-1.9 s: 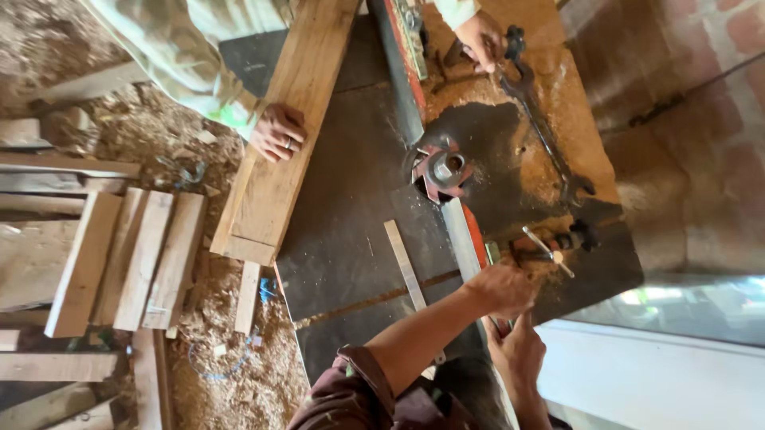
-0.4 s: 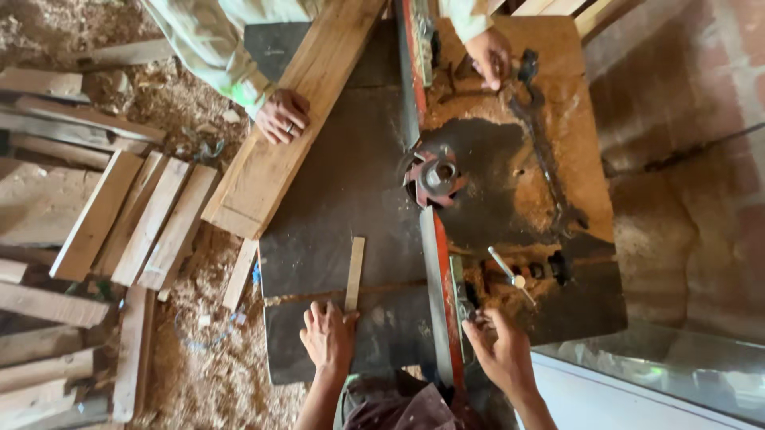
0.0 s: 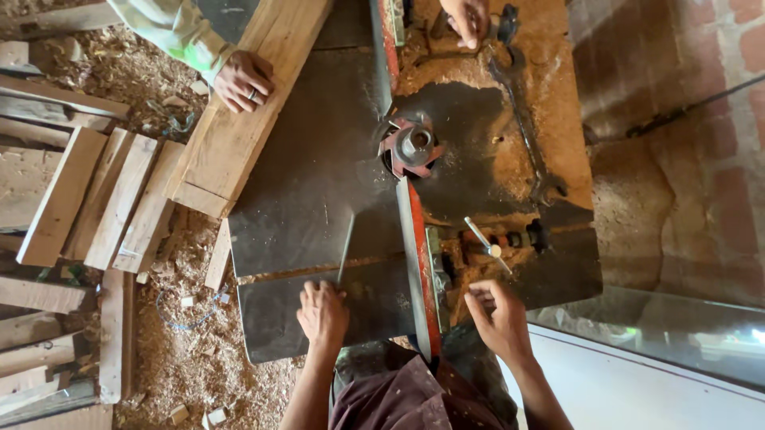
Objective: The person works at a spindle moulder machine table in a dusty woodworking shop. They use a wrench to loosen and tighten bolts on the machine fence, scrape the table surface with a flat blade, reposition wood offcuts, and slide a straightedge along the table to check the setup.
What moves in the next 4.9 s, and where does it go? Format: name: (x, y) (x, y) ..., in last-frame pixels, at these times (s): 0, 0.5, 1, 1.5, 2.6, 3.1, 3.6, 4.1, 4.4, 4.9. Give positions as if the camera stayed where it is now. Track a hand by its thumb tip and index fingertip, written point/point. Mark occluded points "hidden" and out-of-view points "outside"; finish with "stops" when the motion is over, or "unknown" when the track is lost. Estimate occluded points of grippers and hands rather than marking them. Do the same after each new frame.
steel ruler: (343, 265) (402, 270) (402, 231) (400, 223) (342, 237) stops
black star knob: (446, 282) (446, 282) (446, 282) hidden (435, 261) (439, 264) (438, 262) (438, 262) (438, 263) (436, 256)
left hand: (342, 293)/(329, 291) (403, 268)/(397, 270) (408, 225)/(400, 230) (406, 216)/(402, 222) (397, 245)/(383, 235) (409, 255)/(392, 237) (412, 249)/(397, 233) (412, 249)/(395, 233) (410, 247)/(394, 230) (405, 244)/(390, 228)
right hand: (468, 296)/(474, 287) (476, 308)/(481, 299) (475, 259)/(478, 252) (419, 266)/(424, 250) (437, 253)/(435, 245) (447, 291)/(453, 273) (463, 312)/(463, 306) (443, 317)/(439, 309) (435, 290)/(432, 279) (439, 274)/(446, 250)

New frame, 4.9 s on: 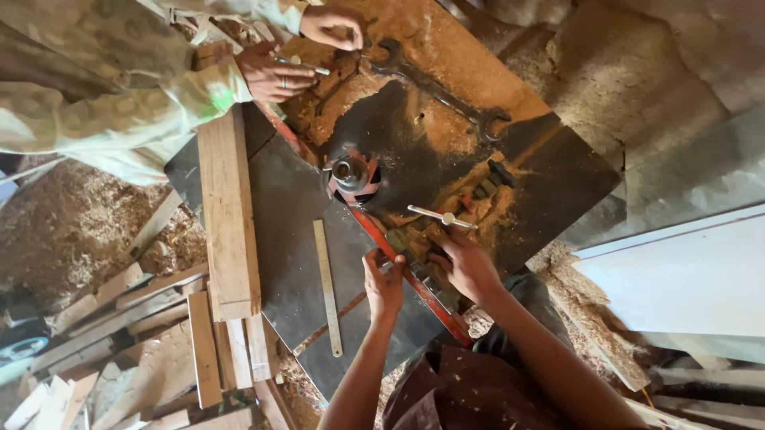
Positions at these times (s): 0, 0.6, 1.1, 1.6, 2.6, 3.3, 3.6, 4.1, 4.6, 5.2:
red metal fence plate: (406, 274) (407, 275) (409, 275) (410, 274) (428, 267) (400, 287) (331, 269) (280, 265) stops
black star knob: (436, 250) (436, 253) (437, 250) (530, 180) (448, 137) stops
left hand: (400, 256)/(382, 250) (400, 258)/(381, 251) (402, 259)/(384, 252) (401, 260)/(376, 260) (398, 209)/(385, 219) (359, 235)/(352, 240) (276, 224)/(288, 242) (241, 269)/(256, 280) (291, 288)/(283, 285) (452, 249)/(451, 243)
right hand: (447, 263)/(441, 238) (486, 286)/(480, 284) (446, 253)/(443, 232) (535, 184)/(541, 190) (468, 319)/(492, 316) (443, 339)/(457, 324) (391, 310)/(400, 301) (334, 296)/(330, 275) (501, 239)/(507, 233) (450, 195)/(464, 197)

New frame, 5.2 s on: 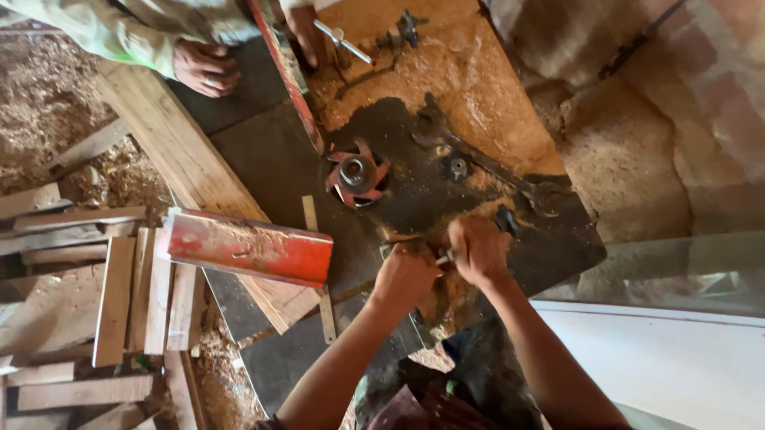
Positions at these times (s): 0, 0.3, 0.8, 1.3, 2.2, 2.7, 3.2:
T-handle clamp bolt: (449, 254) (440, 267) (437, 242) (450, 235) (431, 239) (438, 269) (452, 252)
left hand: (429, 279)/(429, 272) (522, 363)/(515, 355) (404, 223)/(402, 227) (393, 222)/(395, 223) (386, 221)/(389, 218) (382, 224)/(396, 219) (424, 281)/(420, 276)
right hand: (444, 226)/(456, 231) (421, 252)/(425, 237) (434, 253)/(449, 242) (445, 236)/(443, 231) (434, 237)/(430, 228) (454, 259)/(442, 266) (459, 259)/(449, 238)

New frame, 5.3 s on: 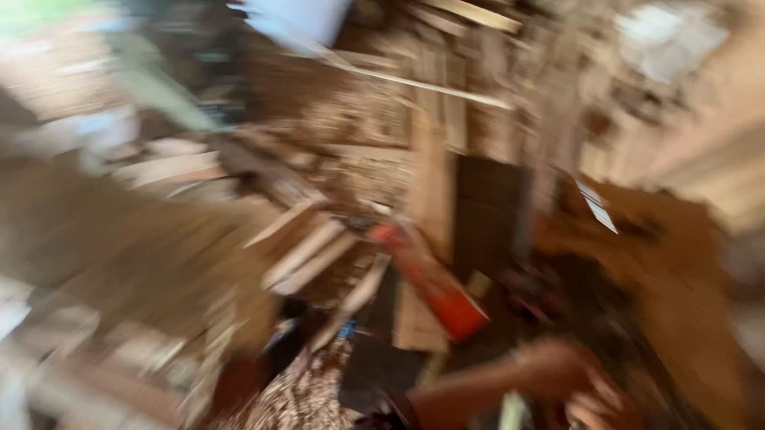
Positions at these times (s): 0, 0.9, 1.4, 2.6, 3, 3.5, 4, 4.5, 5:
T-handle clamp bolt: hidden (600, 424) (625, 415) (634, 425) outside outside outside stops
left hand: (581, 383)/(606, 378) outside (574, 363)/(568, 354) outside/(598, 422) (552, 359)/(547, 352) (556, 390)/(550, 370) (563, 378)/(550, 361) (570, 375)/(558, 364) (566, 374)/(557, 361)
right hand: (586, 417)/(578, 403) (545, 415)/(543, 415) outside (621, 415)/(618, 417) outside outside outside/(641, 419) outside/(581, 393) outside/(578, 387)

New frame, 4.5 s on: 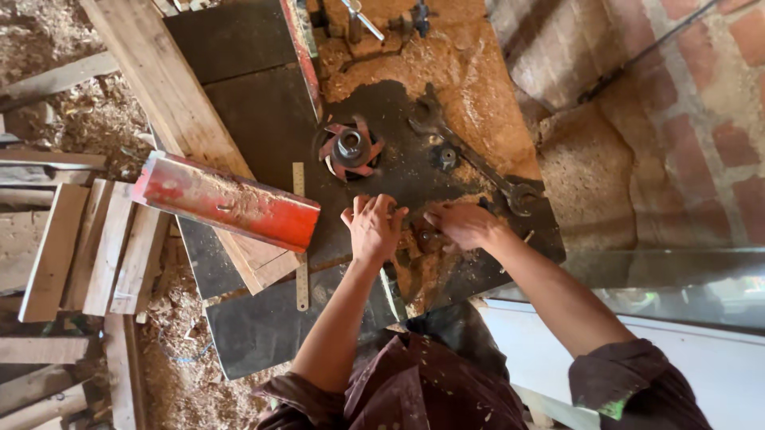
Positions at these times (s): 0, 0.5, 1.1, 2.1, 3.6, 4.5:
left hand: (405, 208)/(393, 205) (403, 210)/(391, 203) (389, 213)/(374, 202) (434, 226)/(431, 222) (429, 236)/(431, 223) (410, 265)/(364, 245)
right hand: (440, 245)/(423, 212) (440, 257)/(420, 207) (476, 227)/(461, 197) (454, 240)/(449, 219) (472, 225)/(454, 211) (438, 251)/(419, 211)

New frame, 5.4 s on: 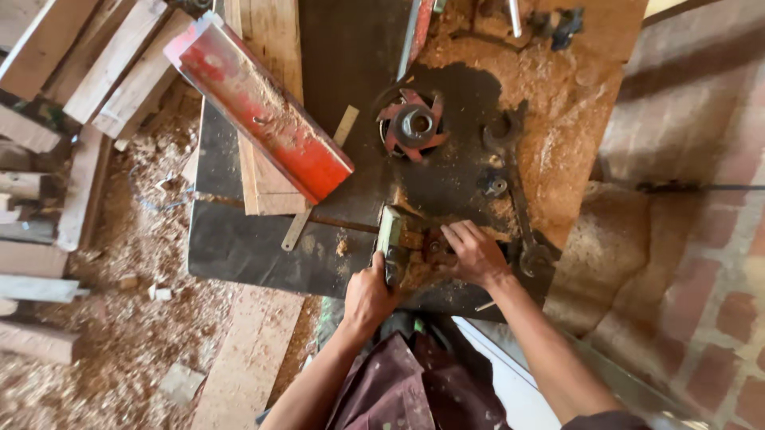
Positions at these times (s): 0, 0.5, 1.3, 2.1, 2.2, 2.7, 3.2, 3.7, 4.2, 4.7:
green cast-iron fence bracket: (430, 248) (425, 248) (423, 253) (427, 255) (427, 257) (421, 254) (418, 251) stops
left hand: (400, 285)/(381, 260) (392, 277)/(372, 254) (382, 283)/(370, 253) (383, 291)/(369, 256) (384, 295)/(369, 258) (375, 285)/(364, 257) (377, 284)/(360, 252) (376, 280)/(360, 255) (368, 273)/(355, 258) (375, 266)/(351, 237)
right hand: (440, 268)/(446, 227) (450, 269)/(452, 225) (483, 276)/(488, 261) (486, 284)/(491, 267) (487, 282)/(491, 264) (480, 274)/(483, 255) (479, 275)/(483, 257) (481, 271)/(487, 252) (492, 249)/(487, 251) (500, 240)/(501, 235)

